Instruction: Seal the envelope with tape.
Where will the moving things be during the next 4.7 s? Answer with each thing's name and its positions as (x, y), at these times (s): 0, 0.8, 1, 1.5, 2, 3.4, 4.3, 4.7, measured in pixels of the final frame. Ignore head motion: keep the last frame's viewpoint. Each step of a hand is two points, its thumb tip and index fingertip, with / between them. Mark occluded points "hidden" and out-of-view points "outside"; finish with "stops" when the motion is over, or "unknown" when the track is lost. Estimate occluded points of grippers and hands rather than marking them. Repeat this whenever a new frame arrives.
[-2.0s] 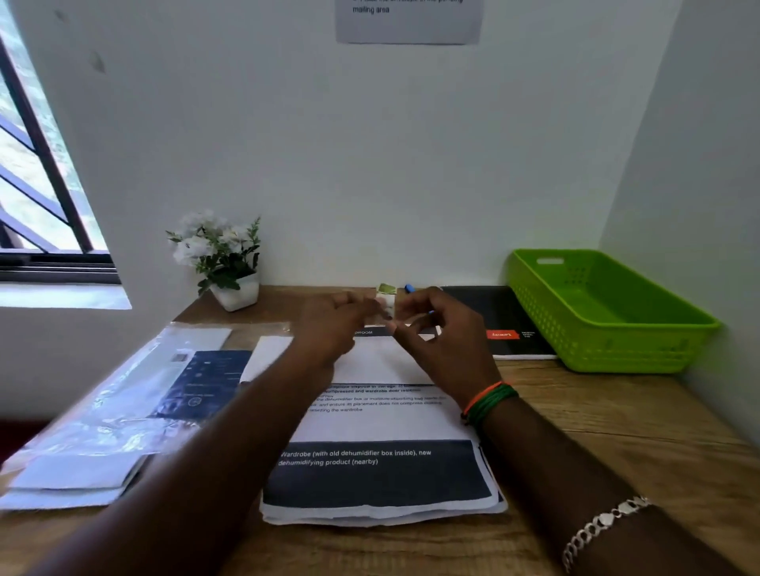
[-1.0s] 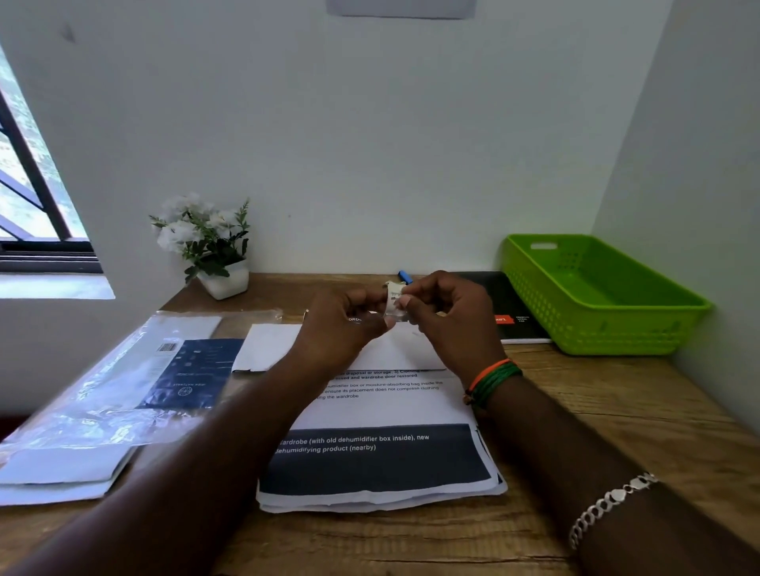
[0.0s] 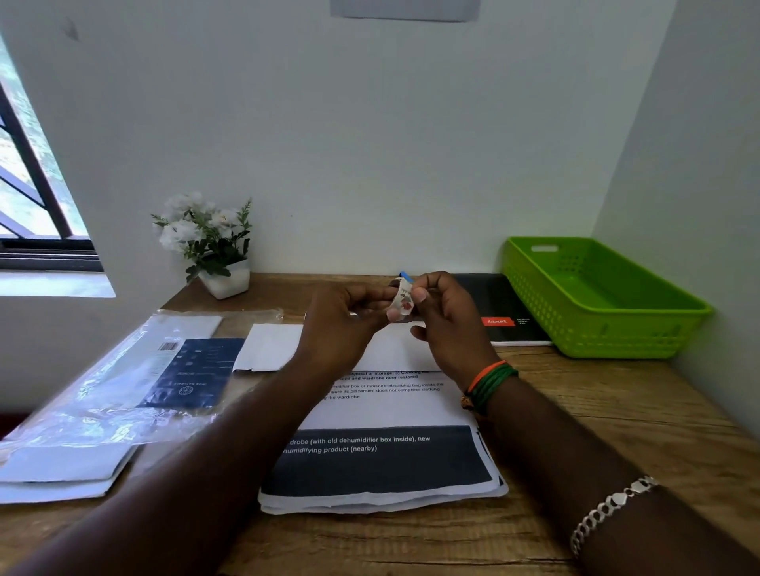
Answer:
small roll of sticker tape: (398, 299) (394, 298) (393, 299) (367, 291) (320, 271) (313, 289) stops
small piece of sticker tape: (405, 304) (405, 304) (407, 302) (399, 292) (417, 299) (410, 317) (441, 323) (425, 347)
white envelope: (368, 350) (368, 350) (368, 350) (368, 350) (368, 350) (368, 350) (330, 378) (327, 383)
left hand: (403, 311)/(401, 290) (402, 313)/(401, 287) (402, 311)/(397, 286) (373, 302)/(366, 277) (321, 276)/(323, 265) (408, 311)/(403, 314) (431, 395)/(405, 336) (434, 387)/(411, 344)
right hand: (415, 289)/(412, 295) (416, 292)/(416, 295) (420, 291)/(419, 295) (414, 281)/(413, 287) (422, 298)/(432, 281) (412, 316)/(415, 311) (443, 326)/(446, 325) (431, 335)/(427, 337)

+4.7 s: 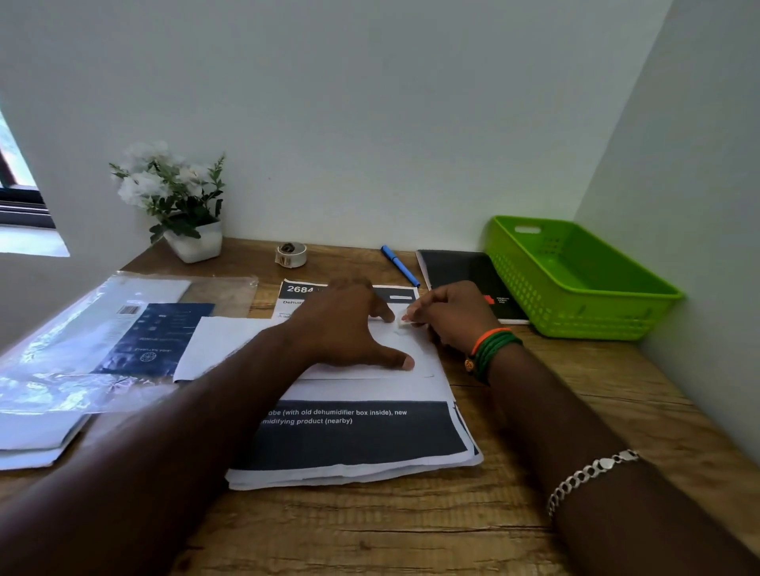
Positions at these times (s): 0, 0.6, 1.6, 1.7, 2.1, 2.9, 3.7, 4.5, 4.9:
left hand: (413, 361)/(392, 317) (413, 357)/(394, 313) (413, 357)/(401, 312) (413, 357)/(403, 312) (413, 359)/(398, 318) (414, 359)/(397, 315) (378, 318)/(395, 318) (386, 322)/(396, 318) (389, 320)/(396, 318)
right hand: (412, 309)/(408, 312) (402, 317)/(405, 316) (402, 319)/(409, 316) (402, 319)/(409, 315) (398, 314)/(413, 314) (425, 315)/(403, 319) (398, 326)/(402, 324) (394, 329)/(398, 323) (419, 312)/(412, 309)

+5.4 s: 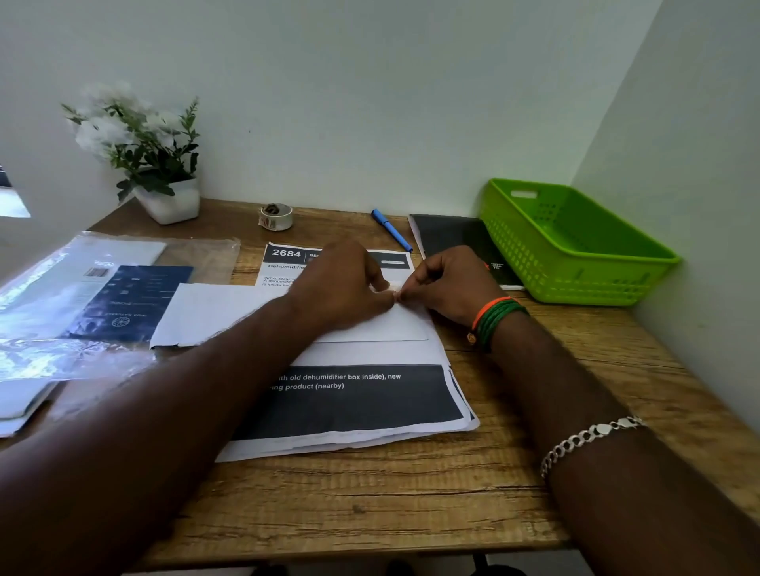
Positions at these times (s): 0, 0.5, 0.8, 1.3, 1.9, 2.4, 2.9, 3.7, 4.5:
small piece of sticker tape: (397, 296) (395, 294) (395, 294) (390, 295) (393, 293) (393, 291) (397, 293) (393, 272) (723, 258)
white envelope: (292, 314) (291, 313) (291, 313) (290, 312) (291, 313) (294, 312) (294, 314) (285, 300) (592, 237)
left hand: (399, 290)/(386, 282) (391, 291)/(386, 285) (390, 291)/(387, 287) (386, 287)/(385, 290) (385, 292)/(389, 284) (391, 291)/(390, 286) (394, 291)/(387, 272) (378, 252)/(377, 251) (467, 184)/(459, 182)
right hand: (399, 294)/(404, 292) (402, 292)/(410, 292) (402, 291)/(409, 292) (393, 296)/(401, 298) (396, 286)/(409, 290) (398, 283)/(408, 289) (413, 280)/(417, 288) (396, 265)/(405, 275) (721, 250)/(723, 270)

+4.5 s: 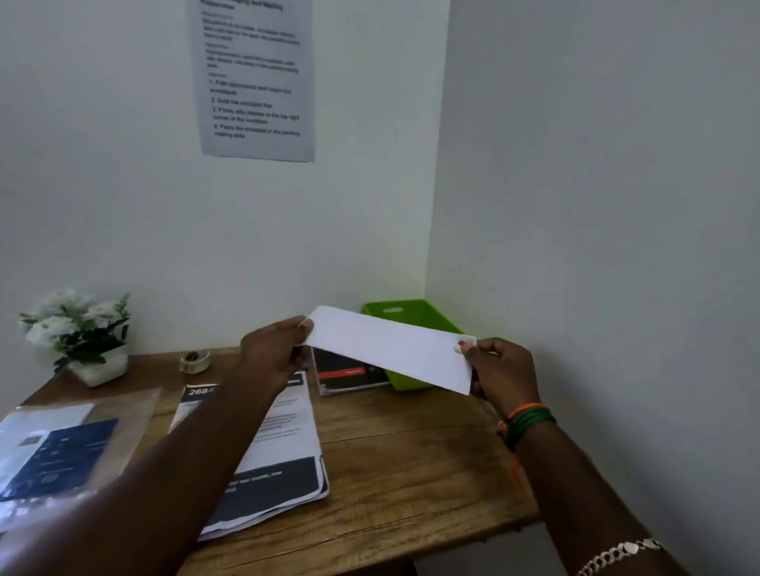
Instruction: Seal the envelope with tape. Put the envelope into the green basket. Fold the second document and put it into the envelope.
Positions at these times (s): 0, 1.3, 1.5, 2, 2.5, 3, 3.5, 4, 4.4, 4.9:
white envelope: (389, 348) (421, 346) stops
printed wardrobe document 2684: (264, 445) (264, 445) (264, 445) (240, 443) (241, 439) (230, 441) (237, 457) (241, 454) stops
left hand: (313, 327)/(310, 326) (380, 360)/(370, 348) (309, 386)/(303, 374) (228, 409)/(224, 389) (230, 411)/(212, 361) (200, 404)/(208, 372) (239, 427)/(224, 411) (258, 412)/(247, 400) (257, 408)/(244, 410) (238, 406)/(220, 408)
right hand: (461, 343)/(466, 354) (406, 342)/(419, 366) (322, 390)/(336, 395) (290, 391)/(296, 371) (285, 393)/(289, 368) (283, 366)/(292, 340) (268, 407)/(266, 409) (258, 407)/(255, 397) (258, 405)/(255, 400) (283, 388)/(281, 390)

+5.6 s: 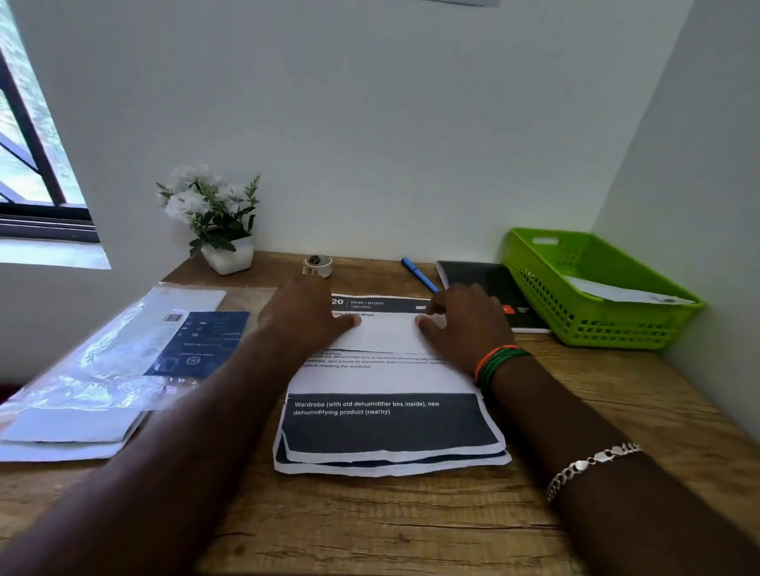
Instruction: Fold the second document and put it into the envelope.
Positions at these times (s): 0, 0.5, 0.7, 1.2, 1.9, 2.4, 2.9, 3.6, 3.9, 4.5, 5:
printed wardrobe document 2684: (385, 379) (388, 373) (382, 367) (397, 359) (387, 349) (379, 349) (384, 346) (382, 345) stops
left hand: (359, 318)/(327, 318) (387, 305)/(376, 295) (393, 284)/(392, 287) (338, 286)/(336, 288) (343, 283)/(344, 282) (363, 311)/(354, 310) (383, 347)/(366, 324) (369, 326)/(351, 319) (373, 330)/(348, 329) (376, 337)/(344, 322) (396, 301)/(391, 297)
right hand: (418, 315)/(430, 314) (416, 304)/(424, 302) (412, 294)/(416, 292) (436, 291)/(437, 292) (448, 292)/(451, 295) (438, 320)/(438, 313) (404, 343)/(407, 324) (400, 336)/(399, 319) (393, 327)/(394, 318) (407, 320)/(415, 312) (410, 300)/(415, 303)

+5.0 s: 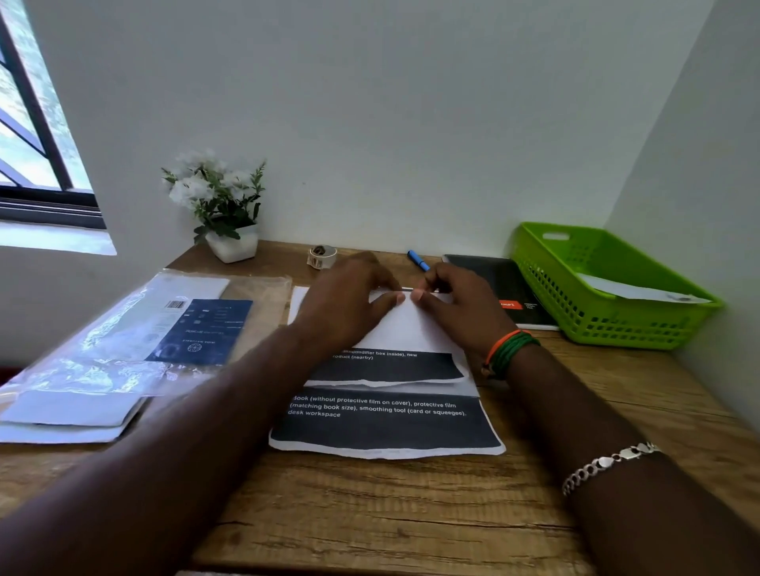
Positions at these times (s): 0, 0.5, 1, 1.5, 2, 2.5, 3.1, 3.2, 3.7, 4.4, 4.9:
printed wardrobe document 2684: (382, 334) (399, 324) (389, 309) (388, 313) (386, 319) (386, 320) (378, 318) (383, 318) (388, 318) (395, 323) (391, 310)
left hand: (401, 293)/(396, 289) (339, 278)/(337, 281) (345, 279)/(343, 274) (348, 305)/(352, 299) (372, 334)/(355, 321) (397, 337)/(395, 304) (361, 312)/(345, 317) (385, 320)/(370, 311) (352, 309)/(334, 312) (389, 311)/(378, 293) (358, 270)/(352, 272)
right hand: (415, 293)/(420, 296) (444, 283)/(446, 284) (457, 280)/(460, 278) (435, 306)/(440, 301) (409, 328)/(410, 312) (398, 325)/(403, 309) (394, 316)/(392, 300) (395, 316)/(391, 304) (438, 301)/(442, 301) (414, 306)/(415, 303) (432, 278)/(435, 283)

